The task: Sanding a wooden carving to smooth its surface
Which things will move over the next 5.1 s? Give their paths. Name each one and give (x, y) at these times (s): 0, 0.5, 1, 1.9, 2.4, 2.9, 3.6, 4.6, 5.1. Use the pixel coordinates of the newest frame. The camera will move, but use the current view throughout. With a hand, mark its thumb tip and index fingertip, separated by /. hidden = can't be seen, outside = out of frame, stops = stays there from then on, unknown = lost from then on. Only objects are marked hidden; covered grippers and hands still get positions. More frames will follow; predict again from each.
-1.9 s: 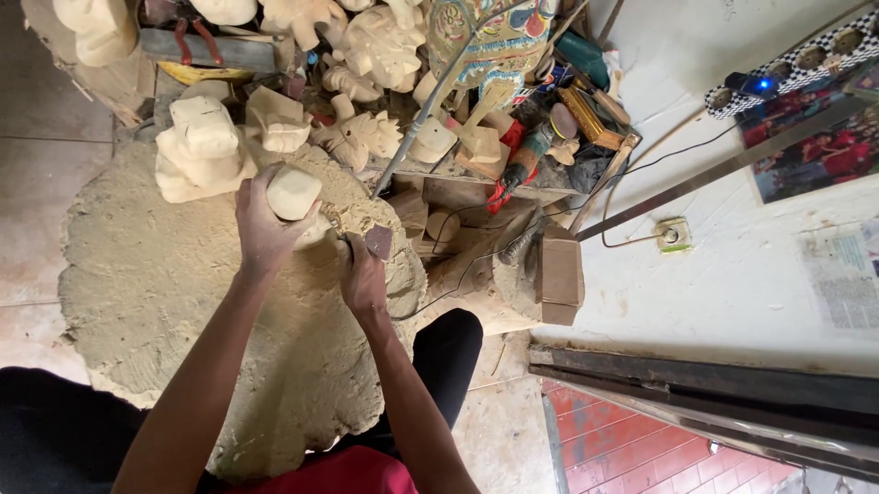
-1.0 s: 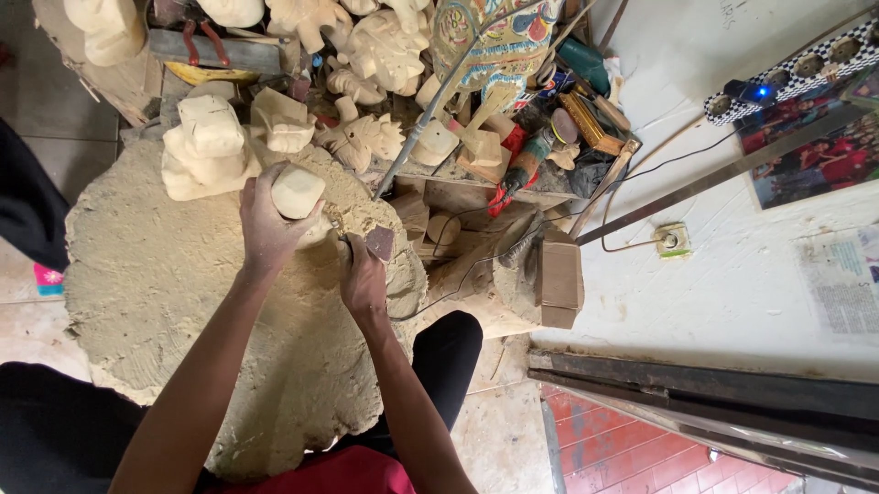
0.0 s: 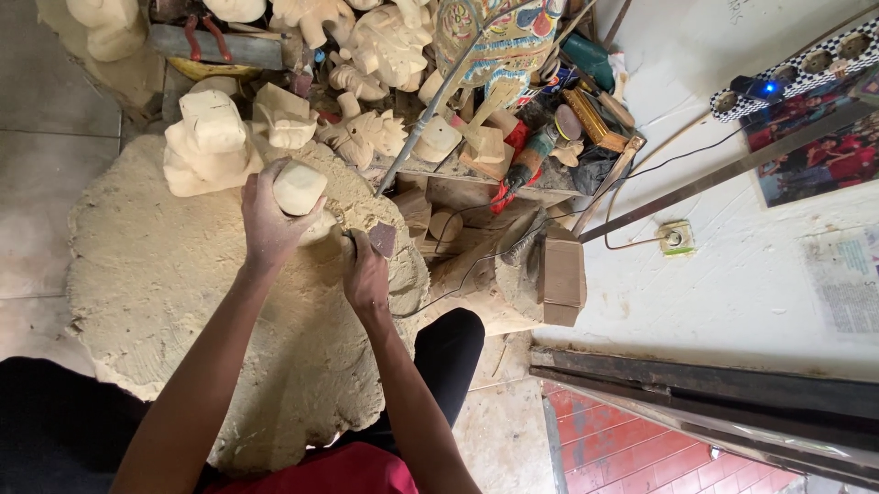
pale wooden bust carving: (301, 199) (301, 200) (307, 195) (312, 202) (312, 201) (317, 204) (317, 228) stops
black corded rotary tool: (350, 248) (349, 248) (347, 252) (343, 251) (343, 253) (379, 254) (379, 215) (345, 214) (363, 230)
left hand: (324, 204)/(285, 158) (324, 204)/(285, 159) (325, 207)/(314, 147) (327, 195)/(327, 170) (331, 197)/(328, 168) (331, 237)/(327, 165) (330, 255)/(318, 189) (335, 247)/(320, 184) (333, 245)/(322, 182)
right hand: (341, 241)/(342, 237) (341, 243)/(341, 240) (339, 249)/(342, 240) (334, 246)/(336, 240) (332, 251)/(334, 243) (370, 256)/(380, 238) (367, 237)/(385, 196) (355, 243)/(349, 208) (384, 231)/(393, 222)

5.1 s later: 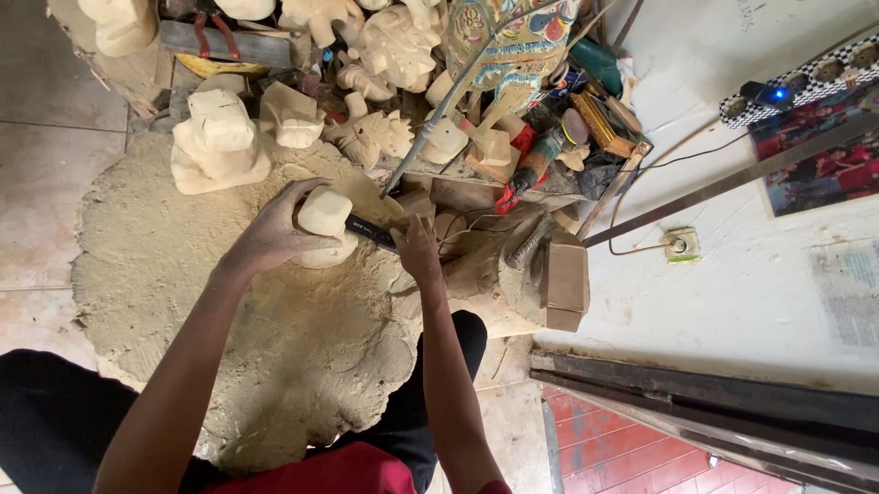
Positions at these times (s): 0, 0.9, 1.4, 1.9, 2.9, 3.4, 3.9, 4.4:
pale wooden bust carving: (325, 224) (322, 225) (321, 226) (317, 224) (300, 219) (318, 209) (317, 237) (320, 237)
small piece of sandpaper: hidden (388, 214) (388, 203) (393, 211) (327, 227) (351, 226) (334, 230) (333, 229)
left hand: (341, 246)/(331, 183) (338, 248)/(330, 186) (339, 250)/(331, 190) (339, 240)/(318, 181) (311, 215)/(259, 169) (350, 261)/(299, 176) (330, 295)/(311, 203) (331, 293)/(314, 209)
right hand: (390, 232)/(399, 223) (379, 224)/(386, 208) (379, 205)/(381, 189) (385, 212)/(390, 208) (326, 241)/(321, 214) (353, 245)/(346, 222) (325, 249)/(317, 231) (316, 251)/(313, 226)

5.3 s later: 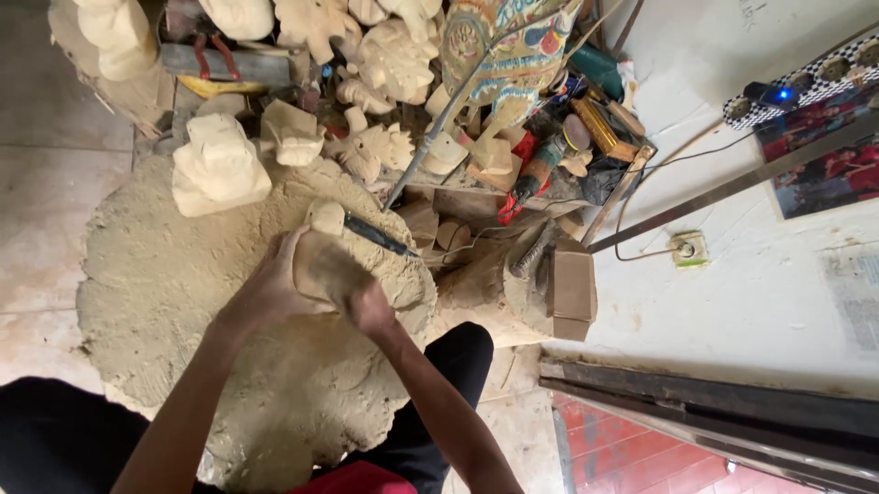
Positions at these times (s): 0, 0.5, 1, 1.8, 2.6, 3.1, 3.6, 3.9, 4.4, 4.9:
small piece of sandpaper: hidden hidden hidden hidden (326, 249) (327, 235) (328, 244) (335, 236) (300, 257) (342, 241)
left hand: (352, 312)/(325, 219) (336, 307)/(313, 220) (331, 298)/(307, 217) (337, 309)/(316, 220) (336, 301)/(308, 220) (304, 302)/(313, 212) (333, 301)/(295, 232) (318, 308)/(303, 222) (317, 308)/(296, 226) (317, 304)/(294, 227)
right hand: (329, 257)/(327, 255) (323, 251)/(320, 240) (316, 285)/(306, 281) (309, 279)/(304, 271) (327, 266)/(317, 254) (325, 257)/(317, 247) (327, 263)/(317, 255) (315, 282)/(307, 274) (296, 279)/(298, 282) (339, 255)/(334, 251)

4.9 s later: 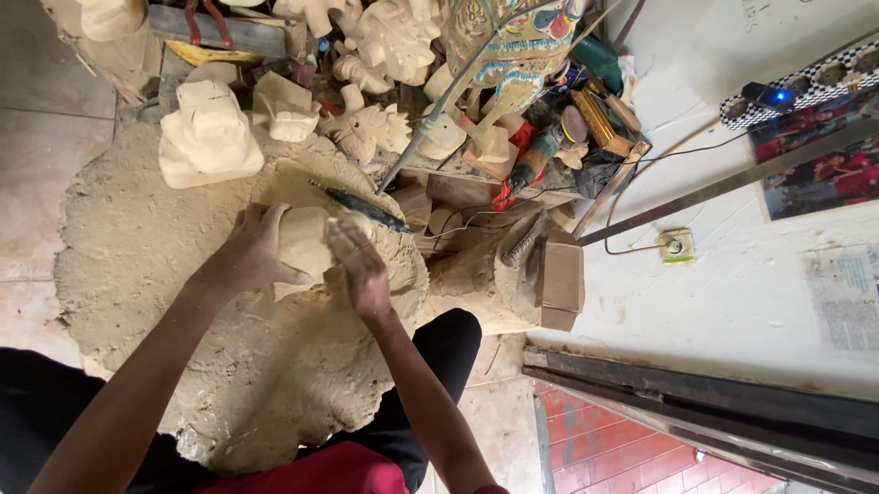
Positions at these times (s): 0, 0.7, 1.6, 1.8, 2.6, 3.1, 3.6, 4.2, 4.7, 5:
pale wooden bust carving: (308, 247) (312, 251) (308, 249) (302, 235) (318, 204) (316, 206) (326, 203) (312, 210) (325, 208) (323, 212)
small piece of sandpaper: (336, 228) hidden (327, 233) (333, 226) (360, 200) (356, 184) (300, 216) (340, 190) (310, 202) (348, 190)
left hand: (309, 291)/(287, 211) (312, 293)/(296, 217) (325, 284)/(293, 212) (320, 271)/(299, 190) (335, 239)/(331, 152) (335, 248)/(296, 174) (324, 244)/(300, 178) (279, 182)/(296, 171) (288, 186)/(309, 171) (287, 184)/(310, 168)
right hand: (333, 242)/(328, 238) (301, 234)/(295, 224) (324, 250)/(320, 234) (326, 242)/(318, 218) (371, 211)/(350, 199) (361, 205)/(354, 185) (307, 231)/(294, 220) (351, 207)/(338, 198) (325, 216)/(305, 212) (334, 218)/(320, 213)

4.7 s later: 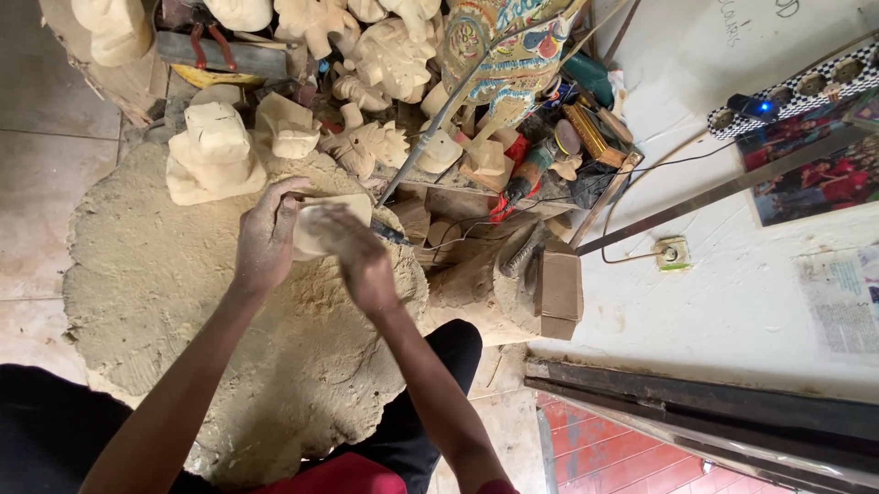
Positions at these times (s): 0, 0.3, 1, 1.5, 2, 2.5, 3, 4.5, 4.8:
pale wooden bust carving: (327, 222) (326, 226) (325, 231) (323, 227) (316, 228) (300, 219) (302, 220) (320, 224) (327, 226)
small piece of sandpaper: (313, 217) (349, 206) (325, 216) (353, 200) (348, 212) (335, 226) (337, 220) (342, 209) (346, 207)
left hand: (292, 202)/(312, 188) (291, 200)/(313, 185) (294, 201)/(316, 187) (285, 193)/(307, 173) (297, 190)/(306, 165) (348, 296)/(273, 209) (326, 277)/(279, 161) (325, 266)/(305, 180) (331, 265)/(311, 179)
right hand: (328, 230)/(308, 226) (336, 233)/(322, 228) (324, 229)/(318, 217) (362, 220)/(356, 211) (351, 230)/(343, 219) (335, 237)/(331, 228) (351, 227)/(339, 224) (343, 236)/(319, 230) (354, 216)/(336, 204)

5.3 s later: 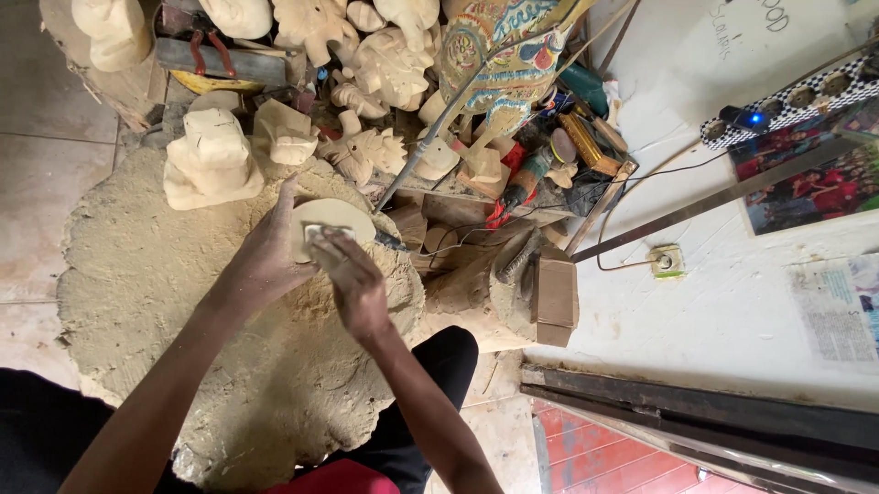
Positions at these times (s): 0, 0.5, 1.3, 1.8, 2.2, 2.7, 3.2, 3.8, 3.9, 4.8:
small piece of sandpaper: (324, 237) (327, 224) (354, 209) (321, 221) (337, 211) (339, 208) (317, 239) (321, 232) (320, 233) (329, 224)
left hand: (326, 272)/(304, 177) (312, 253)/(296, 192) (327, 270)/(294, 175) (331, 267)/(301, 177) (329, 265)/(294, 172) (333, 269)/(307, 172) (318, 246)/(293, 183) (333, 270)/(314, 184) (332, 272)/(315, 191) (338, 270)/(317, 198)
right hand: (328, 254)/(307, 249) (322, 232)/(308, 224) (361, 225)/(352, 217) (318, 243)/(310, 235) (342, 228)/(327, 223) (352, 221)/(336, 217) (321, 243)/(308, 239) (319, 251)/(312, 239) (317, 253)/(313, 240) (321, 233)/(309, 225)

